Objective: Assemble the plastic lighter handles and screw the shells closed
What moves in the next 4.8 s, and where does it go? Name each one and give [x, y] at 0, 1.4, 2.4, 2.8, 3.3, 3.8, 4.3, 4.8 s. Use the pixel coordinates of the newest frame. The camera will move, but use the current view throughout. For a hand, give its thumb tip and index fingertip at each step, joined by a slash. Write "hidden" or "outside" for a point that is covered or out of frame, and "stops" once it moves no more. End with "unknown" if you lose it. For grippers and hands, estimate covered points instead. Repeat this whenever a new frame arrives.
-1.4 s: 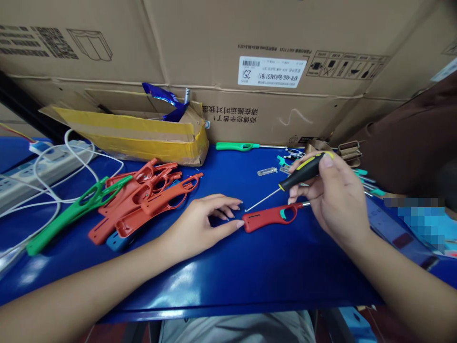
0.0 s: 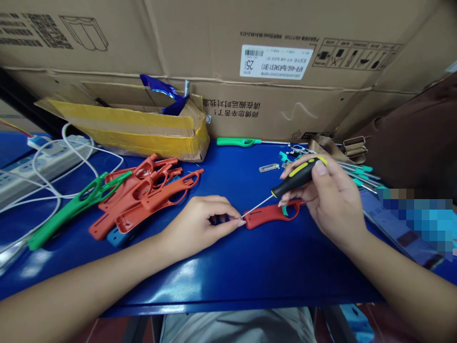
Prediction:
black and yellow screwdriver: [283, 188] [294, 197] [292, 198] [291, 196] [290, 198] [289, 197] [273, 185] [284, 192]
tiny silver screw: [241, 217] [253, 217] hidden hidden hidden hidden [252, 225] hidden
left hand: [243, 222]/[244, 224] [247, 231]/[258, 211] [242, 229]/[255, 219] [245, 231]/[257, 218] [245, 230]/[257, 218] [247, 232]/[259, 215] [250, 228]/[257, 216] [255, 230]/[260, 209]
right hand: [313, 163]/[297, 167] [306, 196]/[302, 177] [302, 195]/[295, 178] [301, 194]/[296, 176] [300, 198]/[296, 177] [296, 199]/[293, 179] [264, 187]/[266, 156] [279, 192]/[289, 164]

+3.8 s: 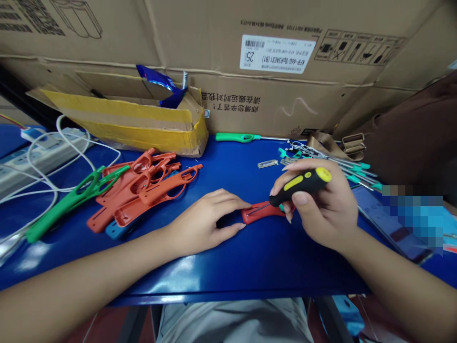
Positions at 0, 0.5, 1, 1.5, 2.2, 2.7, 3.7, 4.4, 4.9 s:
black and yellow screwdriver: [286, 192] [270, 181] [281, 188] [283, 187] [296, 182] [291, 183] [284, 189] [282, 195] [282, 197]
tiny silver screw: hidden [249, 220] hidden hidden [249, 211] [249, 209] hidden hidden hidden
left hand: [244, 227]/[256, 211] [248, 224]/[255, 212] [252, 225]/[257, 204] [253, 227]/[258, 207] [247, 214]/[250, 216] [247, 211]/[251, 216] [248, 226]/[258, 208] stops
right hand: [293, 195]/[291, 175] [261, 182]/[265, 152] [276, 188]/[287, 159] [278, 186]/[288, 158] [306, 171]/[317, 146] [296, 174]/[304, 152] [286, 182]/[294, 159] [280, 203]/[291, 167] [272, 204]/[282, 163]

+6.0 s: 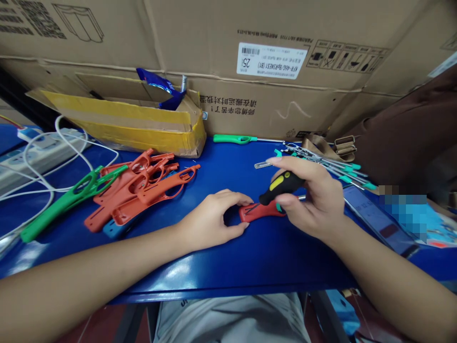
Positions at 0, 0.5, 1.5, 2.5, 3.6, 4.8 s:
right hand: [274, 199]/[269, 162] [290, 189]/[276, 151] [283, 204]/[271, 166] [281, 195]/[271, 167] [281, 193]/[271, 155] [277, 191]/[265, 164]

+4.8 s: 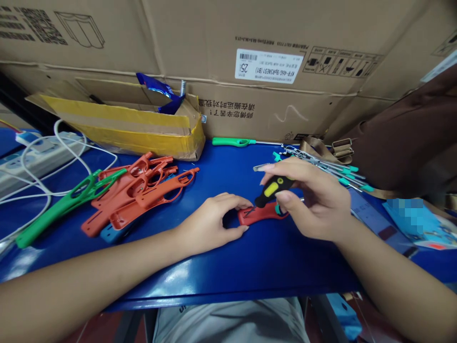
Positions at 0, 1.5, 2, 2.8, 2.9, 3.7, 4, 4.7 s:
red utility lighter with teal trigger: [264, 212] [263, 212] [264, 214] [256, 218] [251, 212] [237, 212] [230, 208] [229, 208]
black and yellow screwdriver: [267, 193] [262, 194] [260, 195] [274, 192] [292, 170] [256, 177] stops
left hand: [246, 227]/[253, 211] [249, 227]/[251, 213] [247, 226]/[252, 215] [243, 225]/[247, 216] [234, 224]/[239, 212] [233, 221]/[235, 211] [222, 214]/[226, 210] [228, 214]/[227, 210]
right hand: [275, 194]/[262, 168] [265, 200]/[258, 170] [264, 199]/[254, 179] [276, 198]/[278, 171] [302, 166]/[322, 136] [256, 185]/[253, 181] [292, 159]/[284, 159] [289, 161]/[284, 156]

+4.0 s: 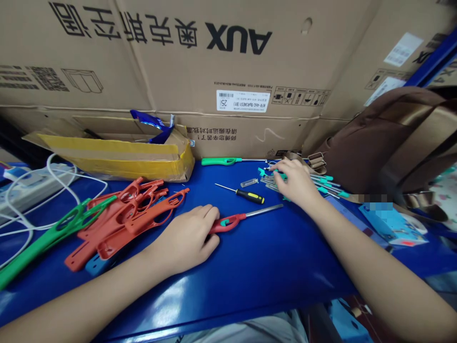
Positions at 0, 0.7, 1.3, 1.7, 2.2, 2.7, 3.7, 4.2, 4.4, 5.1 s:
red utility lighter with teal trigger: [220, 226] [219, 226] [217, 216] [217, 220] stops
small teal collar: hidden hidden hidden [273, 164] [262, 171] [261, 172] [236, 204] [238, 206] stops
left hand: [213, 232]/[216, 228] [218, 231]/[218, 228] [224, 226]/[228, 223] [226, 233]/[232, 226] [225, 234]/[233, 226] [225, 234]/[232, 226] [226, 236]/[230, 226] [225, 238]/[231, 230] [226, 239]/[231, 232] [229, 237]/[233, 231]
right hand: [274, 174]/[268, 174] [273, 175]/[269, 171] [273, 172]/[275, 170] [275, 165]/[274, 162] [268, 170]/[265, 169] [267, 170]/[265, 171] [237, 202]/[233, 201] [235, 208]/[233, 208] [235, 210]/[234, 210] [241, 198]/[241, 203]

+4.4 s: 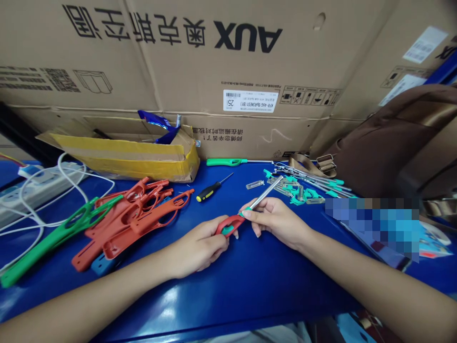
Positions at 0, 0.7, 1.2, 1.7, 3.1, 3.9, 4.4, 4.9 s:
red utility lighter with teal trigger: [224, 227] [226, 225] [225, 229] [224, 234] [229, 159] stops
black and yellow screwdriver: [214, 188] [214, 188] [214, 188] [214, 188] [214, 188] [249, 209] [253, 197] [250, 197]
small teal collar: [245, 212] [247, 210] [249, 213] [248, 221] [246, 159] stops
left hand: [231, 244]/[236, 235] [235, 241]/[238, 235] [241, 236]/[233, 228] [241, 246]/[233, 233] [237, 164]/[233, 158] [236, 181]/[239, 168] [178, 228]/[196, 210] [163, 221]/[171, 200]
right hand: [241, 213]/[239, 213] [247, 202]/[246, 206] [259, 213]/[247, 200] [255, 222]/[246, 219] [258, 198]/[250, 187] [258, 215]/[240, 212] [258, 209]/[250, 202] [256, 207]/[250, 194]

